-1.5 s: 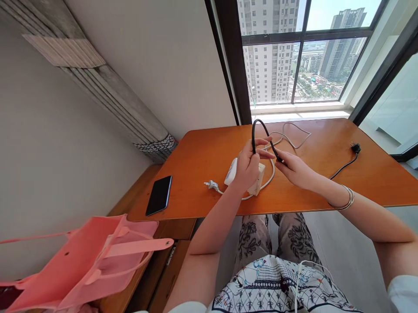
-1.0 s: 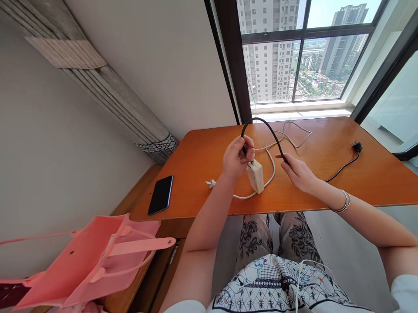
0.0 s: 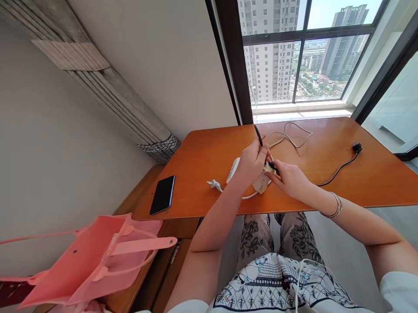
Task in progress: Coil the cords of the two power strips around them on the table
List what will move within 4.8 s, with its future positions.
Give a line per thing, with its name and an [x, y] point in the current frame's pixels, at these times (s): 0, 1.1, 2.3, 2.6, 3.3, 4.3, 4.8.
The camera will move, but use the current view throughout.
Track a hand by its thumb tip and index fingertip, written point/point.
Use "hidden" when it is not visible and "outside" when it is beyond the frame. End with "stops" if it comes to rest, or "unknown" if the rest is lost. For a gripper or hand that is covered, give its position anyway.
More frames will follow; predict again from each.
left hand: [269, 146]/[271, 137] [263, 153]/[263, 136] [261, 145]/[266, 149] [255, 139]/[261, 147] [259, 140]/[260, 150] [237, 135]/[237, 150] [238, 134]/[241, 147]
right hand: [266, 173]/[268, 169] [283, 169]/[275, 166] [271, 149]/[266, 139] [281, 144]/[279, 145] [280, 140]/[274, 141] [288, 170]/[284, 152] [279, 179]/[272, 176]

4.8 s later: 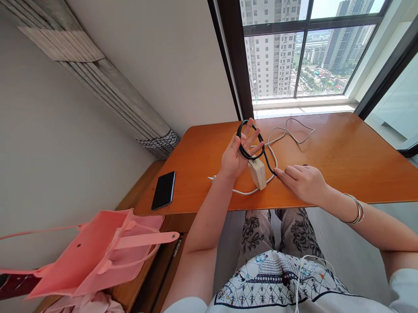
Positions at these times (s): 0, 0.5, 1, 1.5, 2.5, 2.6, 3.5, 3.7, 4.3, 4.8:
beige power strip with black cord: [258, 175] [263, 180] [262, 182] [260, 181] [259, 179] [259, 180] [259, 180] [261, 181] stops
left hand: [239, 129]/[243, 143] [263, 136]/[268, 146] [270, 140]/[264, 155] [259, 131]/[256, 148] [244, 129]/[247, 149] [243, 130]/[247, 149] [245, 130]/[248, 150] [251, 131]/[254, 151] [262, 134]/[263, 151] [257, 132]/[260, 151]
right hand: [281, 175]/[274, 173] [264, 157]/[259, 148] [275, 151]/[274, 149] [282, 139]/[278, 149] [277, 164]/[272, 169] [275, 164]/[271, 166] [284, 144]/[273, 151] [277, 151]/[273, 156] [273, 157]/[273, 148] [287, 161]/[283, 149]

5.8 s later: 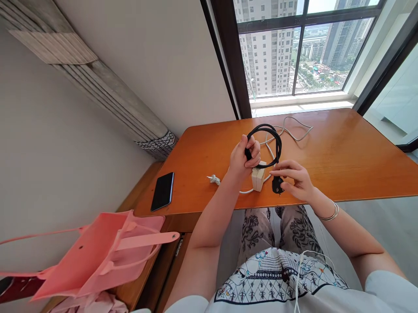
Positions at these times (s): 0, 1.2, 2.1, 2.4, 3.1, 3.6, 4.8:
beige power strip with black cord: [258, 177] [262, 180] [269, 163] [275, 162] [266, 179] [271, 183] [291, 164]
left hand: [244, 127]/[247, 148] [255, 133]/[252, 150] [249, 137]/[244, 158] [246, 138]/[246, 162] [232, 134]/[235, 152] [242, 142]/[243, 156] [257, 156]/[257, 164]
right hand: [281, 186]/[269, 170] [277, 147]/[273, 128] [274, 166]/[272, 158] [279, 161]/[282, 152] [277, 193]/[270, 174] [285, 196]/[275, 176] [289, 165]/[281, 163]

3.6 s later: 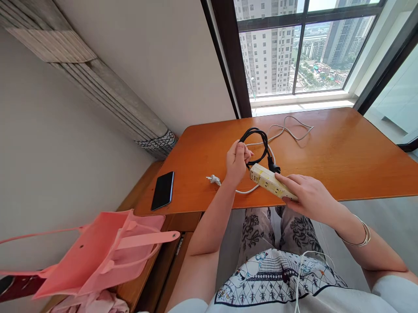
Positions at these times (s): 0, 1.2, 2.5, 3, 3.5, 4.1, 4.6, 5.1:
beige power strip with black cord: [271, 183] [293, 163] [293, 160] [333, 138] [336, 124] [330, 124] [332, 124] [330, 121]
left hand: [242, 141]/[244, 156] [257, 155]/[257, 164] [267, 159]/[268, 166] [280, 167]/[280, 166] [279, 172]/[280, 171] [278, 174]/[281, 175] stops
right hand: [286, 196]/[275, 175] [289, 164]/[282, 162] [291, 162]/[291, 157] [329, 140]/[329, 137] [333, 127]/[336, 124] [333, 121]/[339, 118] [320, 138]/[321, 137] [321, 135]/[324, 132]

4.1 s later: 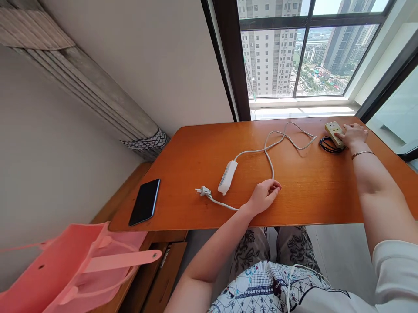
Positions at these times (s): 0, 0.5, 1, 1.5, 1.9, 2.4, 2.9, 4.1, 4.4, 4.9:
white power strip with white cord: [227, 177] [227, 177] [227, 177] [227, 177] [228, 177] [227, 178] [245, 183] [258, 187] [258, 206] [251, 231]
left hand: [278, 189]/[281, 190] [278, 190]/[281, 191] [279, 190]/[282, 192] [277, 188]/[280, 187] [275, 189]/[277, 181] [244, 164]/[241, 156] [260, 161]/[256, 165] [266, 180]/[281, 160] [279, 183]/[290, 178] [268, 187]/[272, 200]
right hand: [337, 131]/[343, 127] [324, 148]/[324, 147] [324, 145]/[327, 141] [305, 150]/[308, 139] [299, 162]/[300, 161] [314, 191]/[318, 193] [293, 172]/[296, 149] [279, 183]/[269, 180] [276, 186]/[277, 172] [284, 182]/[280, 178]

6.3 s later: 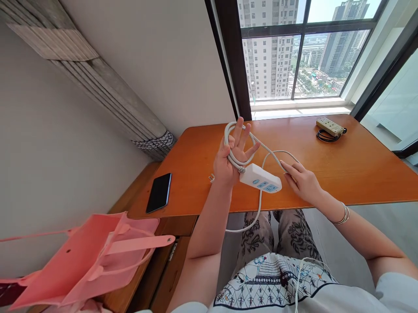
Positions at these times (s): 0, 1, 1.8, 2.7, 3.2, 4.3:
white power strip with white cord: [261, 179] [267, 214] [264, 218] [269, 213] [264, 201] [253, 168]
left hand: [229, 139]/[241, 144] [269, 164]/[276, 170] [258, 155]/[260, 167] [248, 150]/[251, 162] [226, 141]/[238, 158] unknown
right hand: [286, 174]/[279, 162] [264, 172]/[262, 156] [276, 149]/[273, 160] [278, 156]/[267, 160] [278, 172]/[278, 167] [283, 202]/[273, 189]

